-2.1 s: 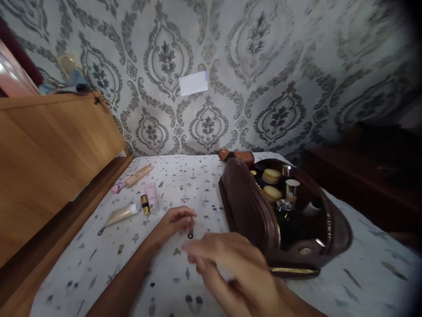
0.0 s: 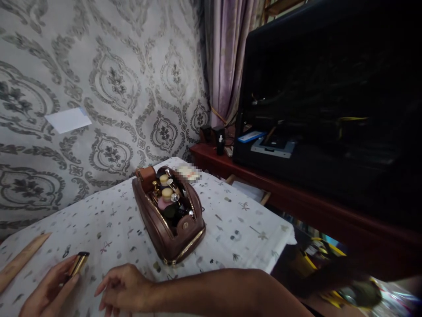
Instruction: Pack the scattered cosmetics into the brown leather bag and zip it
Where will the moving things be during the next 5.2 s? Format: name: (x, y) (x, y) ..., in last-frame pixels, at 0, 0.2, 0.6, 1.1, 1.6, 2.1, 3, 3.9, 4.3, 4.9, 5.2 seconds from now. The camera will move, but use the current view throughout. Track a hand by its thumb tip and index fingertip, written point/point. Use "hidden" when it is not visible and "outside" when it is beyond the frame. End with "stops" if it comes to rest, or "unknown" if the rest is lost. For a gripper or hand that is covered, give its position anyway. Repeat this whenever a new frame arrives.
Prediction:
small dropper bottle with black and gold cap: hidden hidden (98, 271) (80, 268) (56, 283) (53, 286) (48, 289) (51, 288) stops
right hand: (99, 304)/(97, 297) (101, 280)/(102, 264) (94, 261)/(104, 258) (105, 252)/(114, 250) (101, 256)/(109, 254) (99, 259)/(107, 254) stops

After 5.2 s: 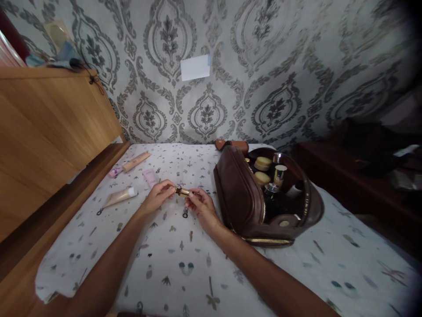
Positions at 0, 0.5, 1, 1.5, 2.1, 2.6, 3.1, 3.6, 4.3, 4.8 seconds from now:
small dropper bottle with black and gold cap: (181, 191) (180, 192) (179, 191) (183, 194) (222, 184) (282, 136) (249, 159) (249, 167) hidden hidden
left hand: (176, 188)/(176, 189) (176, 188)/(175, 190) (186, 195)/(187, 192) (188, 202)/(187, 198) (208, 205)/(207, 195) (239, 175)/(256, 166) (231, 177)/(247, 165) stops
right hand: (189, 192)/(189, 192) (190, 192)/(189, 196) (191, 193)/(187, 194) (181, 199)/(180, 191) (230, 172)/(228, 173) (299, 116)/(293, 123) (252, 156)/(252, 160) (255, 163)/(255, 168) (255, 163)/(250, 166) (253, 164)/(248, 166)

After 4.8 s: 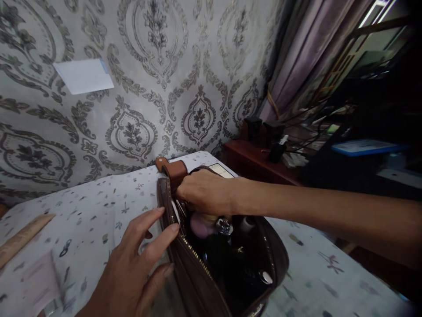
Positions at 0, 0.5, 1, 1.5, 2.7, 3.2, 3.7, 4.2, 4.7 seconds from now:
left hand: (159, 253)/(177, 226) (158, 252)/(176, 226) (160, 254)/(176, 226) (160, 254)/(177, 226) (158, 253)/(176, 225) (161, 276)/(177, 237) outside/(82, 284) outside outside/(53, 299)
right hand: (190, 201)/(187, 202) (189, 197)/(186, 200) (183, 179)/(171, 176) (181, 184)/(167, 179) (179, 174)/(184, 179) (192, 271)/(178, 265) outside outside outside

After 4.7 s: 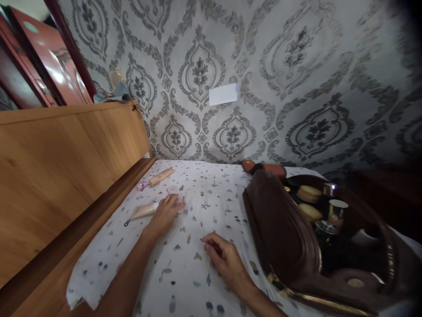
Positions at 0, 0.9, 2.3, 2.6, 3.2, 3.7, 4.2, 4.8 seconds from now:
white and purple tube with pink cap: (143, 184) (143, 183) (210, 240) (206, 237) (204, 238) (208, 244) (254, 282) (228, 282)
left hand: (169, 211)/(185, 205) (141, 187)/(142, 185) (209, 214)/(205, 223) (210, 228)/(206, 220) (210, 220)/(210, 225) (213, 224)/(214, 225) (250, 233)/(250, 235) (208, 211)/(207, 213)
right hand: (204, 244)/(202, 246) (206, 247)/(202, 247) (212, 241)/(209, 243) (209, 246)/(216, 247) (214, 237)/(212, 242) (220, 250)/(227, 241) outside/(265, 273) (250, 299)/(248, 288)

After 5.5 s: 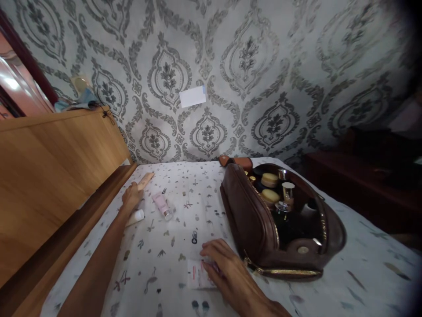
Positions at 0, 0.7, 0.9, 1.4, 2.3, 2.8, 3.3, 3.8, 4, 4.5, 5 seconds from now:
large peach cosmetic tube: (144, 182) (179, 197) (206, 204) (288, 176) (314, 190) (308, 195) (294, 215) (277, 206) (283, 193) (264, 184) (255, 182)
left hand: (143, 190)/(139, 187) (166, 209)/(175, 213) (187, 226)/(197, 228) (236, 228)/(242, 230) (246, 211)/(266, 201) (246, 211)/(264, 201) (249, 212)/(268, 202) stops
right hand: (205, 261)/(198, 261) (193, 225)/(187, 221) (192, 227)/(188, 229) (297, 231)/(273, 222) (344, 202)/(313, 191) (342, 198)/(307, 190) (306, 221)/(291, 207) (279, 213)/(290, 204) (294, 193)/(300, 187) (268, 169)/(259, 175) (262, 162)/(249, 166)

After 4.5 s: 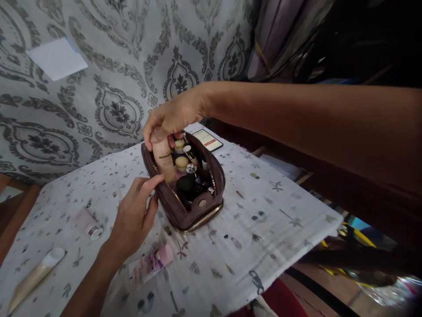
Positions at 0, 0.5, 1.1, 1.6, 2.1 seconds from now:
large peach cosmetic tube: (164, 157) (162, 156) (163, 166) (163, 169) (164, 171)
right hand: (158, 141)/(151, 152) (155, 134)/(149, 143) (156, 139)/(158, 157) unknown

